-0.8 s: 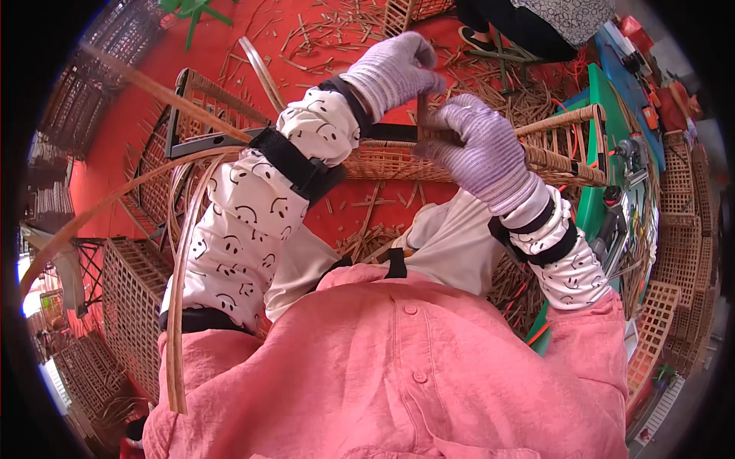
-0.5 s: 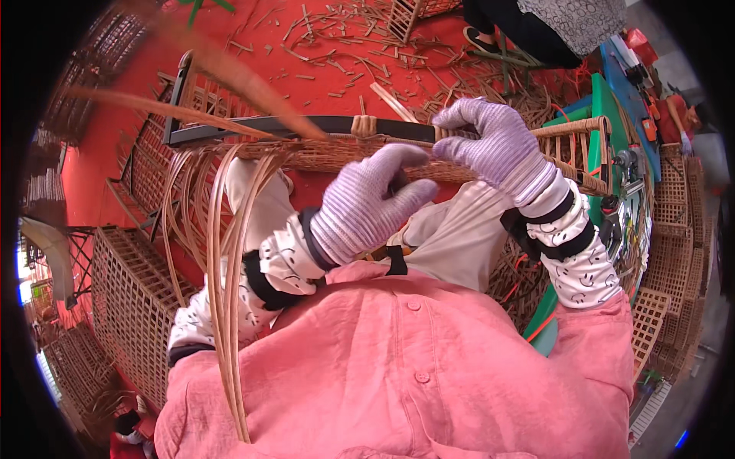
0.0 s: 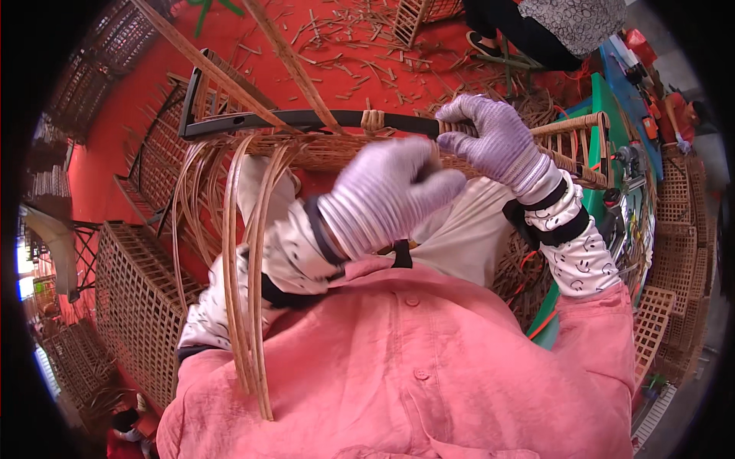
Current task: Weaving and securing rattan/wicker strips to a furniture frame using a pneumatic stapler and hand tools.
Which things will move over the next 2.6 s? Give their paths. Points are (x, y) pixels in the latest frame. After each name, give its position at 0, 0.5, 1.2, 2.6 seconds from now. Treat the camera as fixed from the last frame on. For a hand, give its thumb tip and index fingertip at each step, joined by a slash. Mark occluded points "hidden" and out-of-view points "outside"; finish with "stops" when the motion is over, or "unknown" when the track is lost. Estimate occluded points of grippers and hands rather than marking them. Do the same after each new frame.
wicker furniture frame with black metal rim: (385, 133) (393, 142) (382, 141) (451, 150)
tan rattan binding strip: (436, 143) (430, 122) (409, 138) (391, 108)
left hand: (456, 182)/(433, 184) (437, 100)/(411, 95) (438, 162)/(436, 177) (399, 132)/(392, 137)
right hand: (439, 141)/(442, 119) (430, 149)/(437, 120) (431, 141)/(432, 121) (600, 219)/(606, 226)

